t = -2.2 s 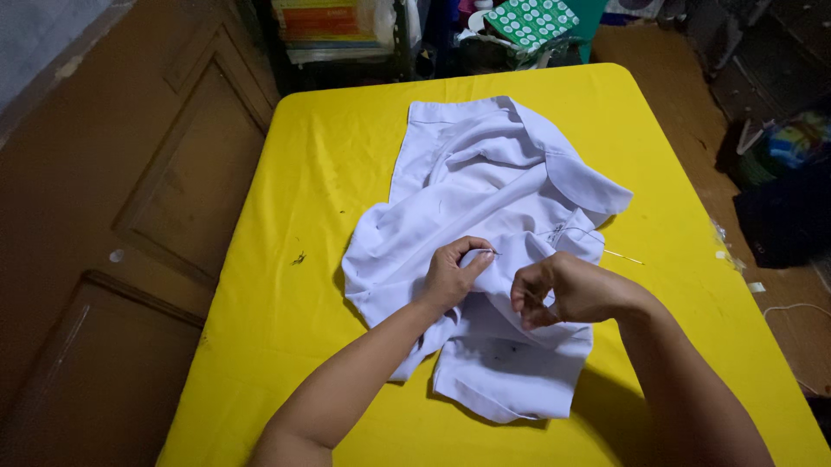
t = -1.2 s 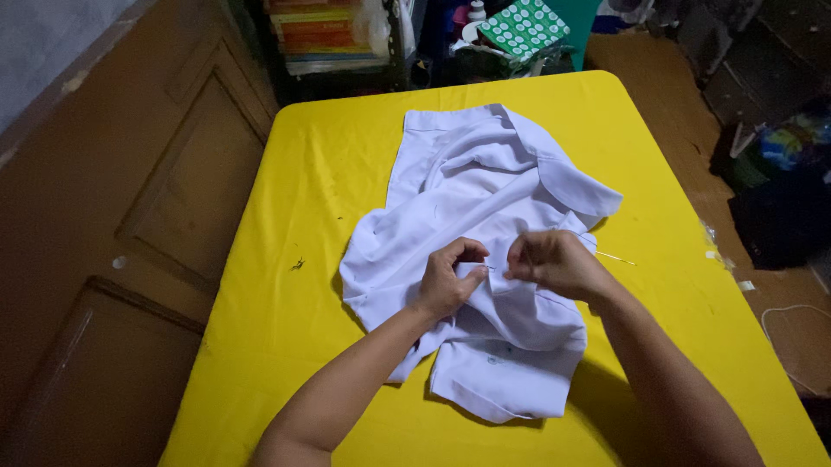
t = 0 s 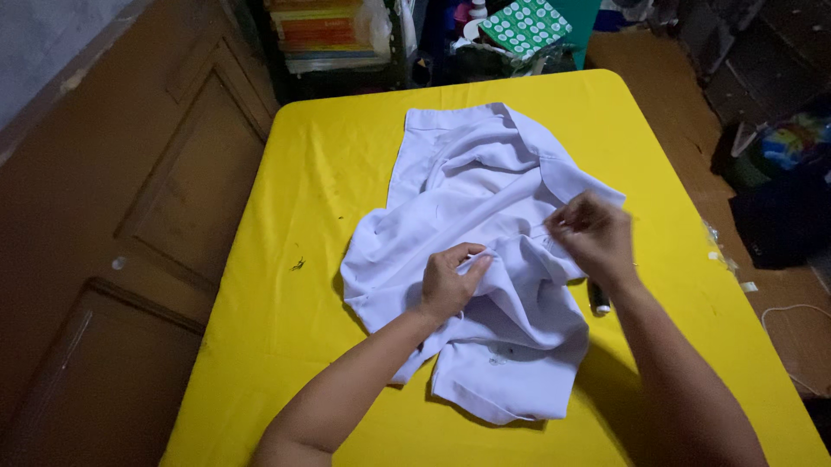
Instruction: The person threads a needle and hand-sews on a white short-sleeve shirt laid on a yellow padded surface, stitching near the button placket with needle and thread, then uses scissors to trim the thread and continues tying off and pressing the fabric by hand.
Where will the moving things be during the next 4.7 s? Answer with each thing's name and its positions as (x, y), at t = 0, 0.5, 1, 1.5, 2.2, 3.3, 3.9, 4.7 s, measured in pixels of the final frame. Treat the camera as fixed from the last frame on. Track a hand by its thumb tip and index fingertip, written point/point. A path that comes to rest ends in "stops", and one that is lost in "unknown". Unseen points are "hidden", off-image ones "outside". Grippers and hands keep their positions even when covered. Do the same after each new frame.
small metal scissors: (565, 223) (557, 231) (531, 244) (515, 248) (506, 249) (509, 252) (543, 233) (548, 234)
short scrap of dark thread: hidden hidden (499, 255) hidden hidden (317, 217) stops
left hand: (489, 259)/(487, 253) (495, 267)/(485, 258) (493, 258)/(493, 254) (412, 189)/(417, 196) (364, 210)/(361, 204) (482, 268)/(482, 267) (480, 263)/(480, 260) (459, 238)/(459, 240)
right hand: (553, 223)/(568, 226) (529, 241)/(543, 233) (507, 260)/(516, 253) (489, 254)/(495, 252) (478, 257)/(486, 255) (484, 273)/(480, 257) (514, 251)/(517, 237) (522, 248)/(527, 236)

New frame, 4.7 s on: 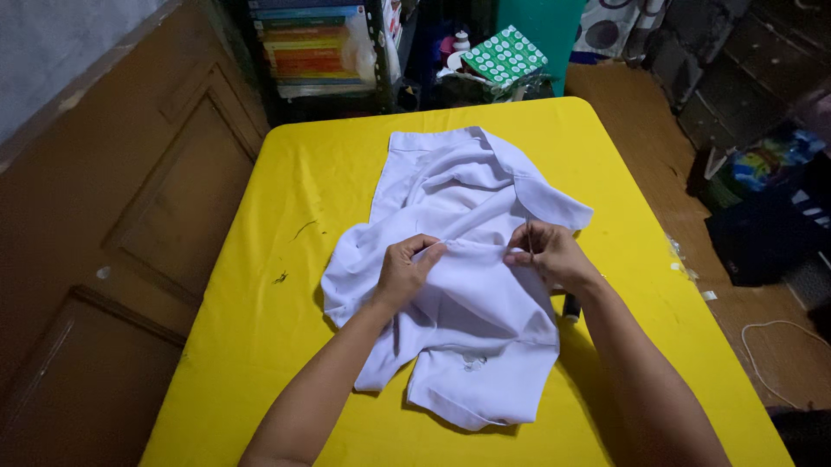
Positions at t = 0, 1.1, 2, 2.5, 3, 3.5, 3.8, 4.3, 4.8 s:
small metal scissors: (531, 244) (523, 244) (568, 235) (578, 235) (571, 240) stops
left hand: (443, 247)/(444, 249) (439, 256)/(437, 252) (438, 258)/(436, 252) (438, 261)/(436, 254) (440, 262)/(437, 256) stops
right hand: (507, 258)/(511, 246) (506, 271)/(516, 238) (556, 249)/(572, 216) (565, 244)/(582, 225) (563, 250)/(573, 243) (570, 235)/(572, 233) (583, 217)/(586, 220) (572, 228)/(577, 229) (572, 217)/(573, 221)

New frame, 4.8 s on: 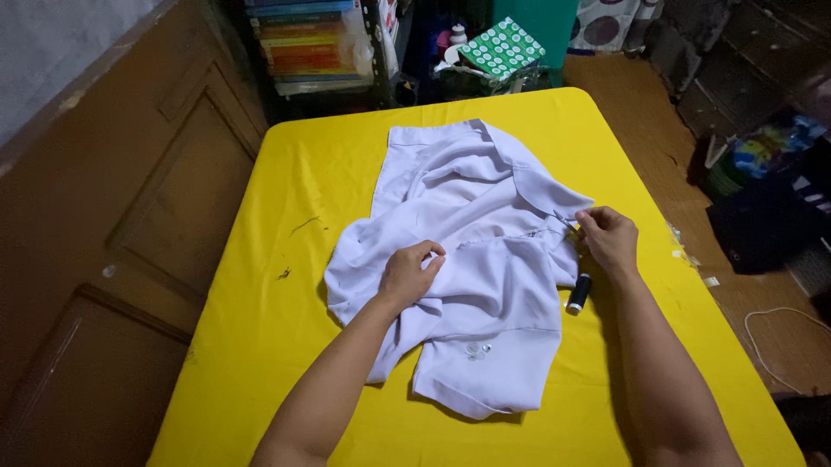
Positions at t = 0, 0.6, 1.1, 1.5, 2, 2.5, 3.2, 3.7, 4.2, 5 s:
left hand: (443, 260)/(440, 253) (444, 262)/(443, 256) (444, 262)/(443, 256) (436, 245)/(436, 242) (439, 249)/(452, 240) (436, 246)/(445, 231) (465, 248)/(461, 246) (322, 193)/(311, 206) (432, 285)/(417, 273) (421, 251)/(415, 250)
right hand: (574, 207)/(576, 211) (556, 225)/(564, 222) (557, 224)/(563, 220) (558, 225)/(561, 223) (487, 264)/(483, 235) (520, 240)/(517, 231) (510, 248)/(509, 240) (523, 233)/(522, 228) (548, 222)/(551, 216) (562, 220)/(567, 214)

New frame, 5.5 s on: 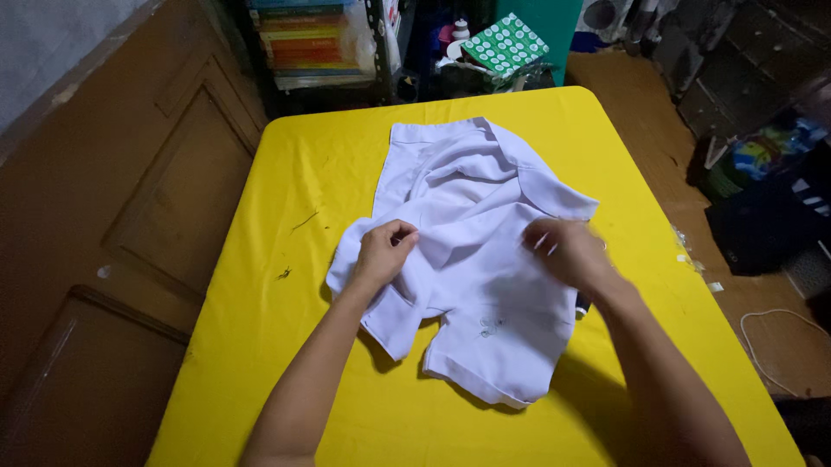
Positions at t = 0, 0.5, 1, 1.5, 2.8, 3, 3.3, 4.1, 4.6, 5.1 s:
left hand: (419, 233)/(416, 229) (431, 246)/(425, 233) (430, 261)/(423, 249) (460, 268)/(461, 253) (482, 305)/(481, 294) (481, 304)/(480, 294) stops
right hand: (537, 252)/(528, 242) (485, 345)/(475, 326) (499, 341)/(491, 325) (495, 340)/(492, 323) (496, 346)/(488, 338) (496, 347)/(488, 340) (495, 353)/(486, 344) (616, 257)/(615, 247) (603, 266)/(610, 267) (598, 269)/(604, 267)

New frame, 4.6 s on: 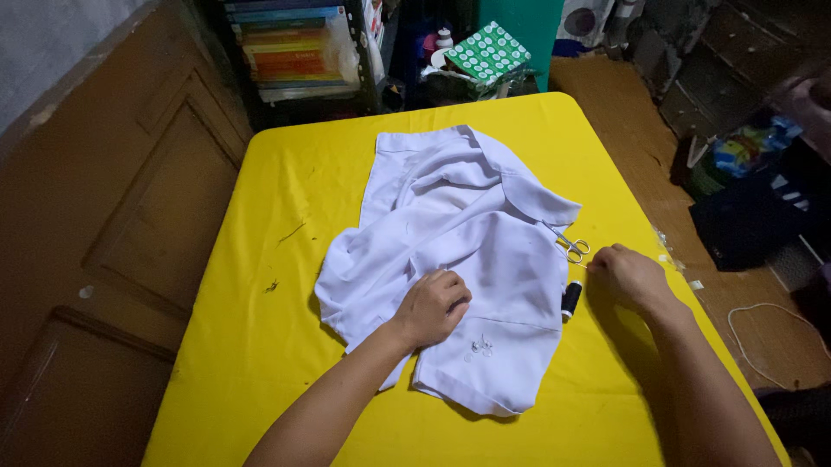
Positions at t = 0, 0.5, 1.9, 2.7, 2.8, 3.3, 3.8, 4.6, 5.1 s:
sewing needle with dark thread: (583, 265) (581, 264) (506, 318) (506, 311) (514, 313) (636, 225) (614, 227) (583, 237) (569, 247)
left hand: (465, 306)/(463, 303) (465, 305)/(464, 302) (499, 316)/(497, 298) (502, 318)/(501, 315) (503, 323)/(501, 319) (451, 280)/(448, 279) (487, 343)/(485, 330) (481, 347)/(483, 340) (480, 347)/(481, 341)
right hand: (589, 267)/(596, 267) (584, 270)/(590, 268) (526, 326)/(528, 318) (517, 308)/(516, 311) (531, 298)/(531, 306) (635, 233)/(619, 243) (612, 238)/(604, 245) (582, 247)/(576, 256) (568, 254)/(566, 264)

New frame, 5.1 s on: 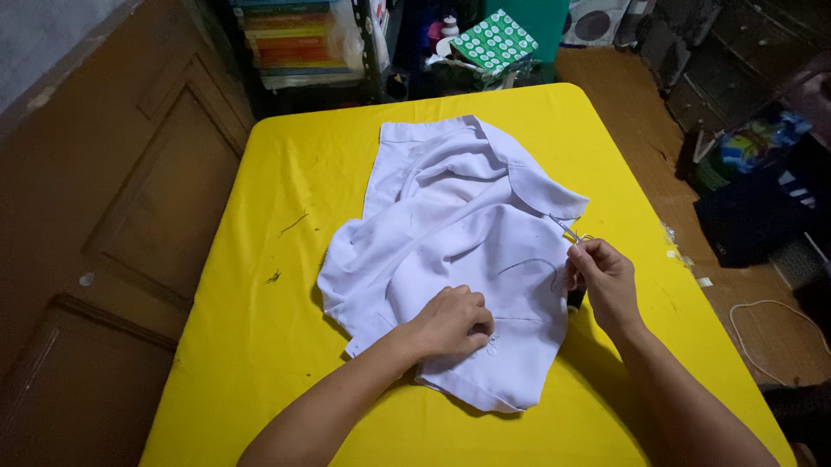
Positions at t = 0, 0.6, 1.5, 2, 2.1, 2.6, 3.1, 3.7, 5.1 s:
sewing needle with dark thread: (576, 241) (575, 243) (571, 246) (571, 246) (570, 244) (561, 251) (513, 302) (512, 291) (527, 273)
left hand: (483, 341)/(484, 335) (485, 339)/(484, 333) (485, 336)/(484, 333) (487, 336)/(486, 333) (488, 336)/(491, 325) (487, 324)/(484, 316) (475, 300)/(473, 296) (463, 340)/(463, 330) (471, 322)/(470, 318)
right hand: (575, 249)/(572, 259) (572, 252)/(569, 261) (567, 255)/(564, 263) (568, 254)/(566, 264) (568, 255)/(566, 263) (561, 258)/(560, 267) (522, 307)/(515, 299) (518, 301)/(516, 303) (541, 285)/(540, 276)

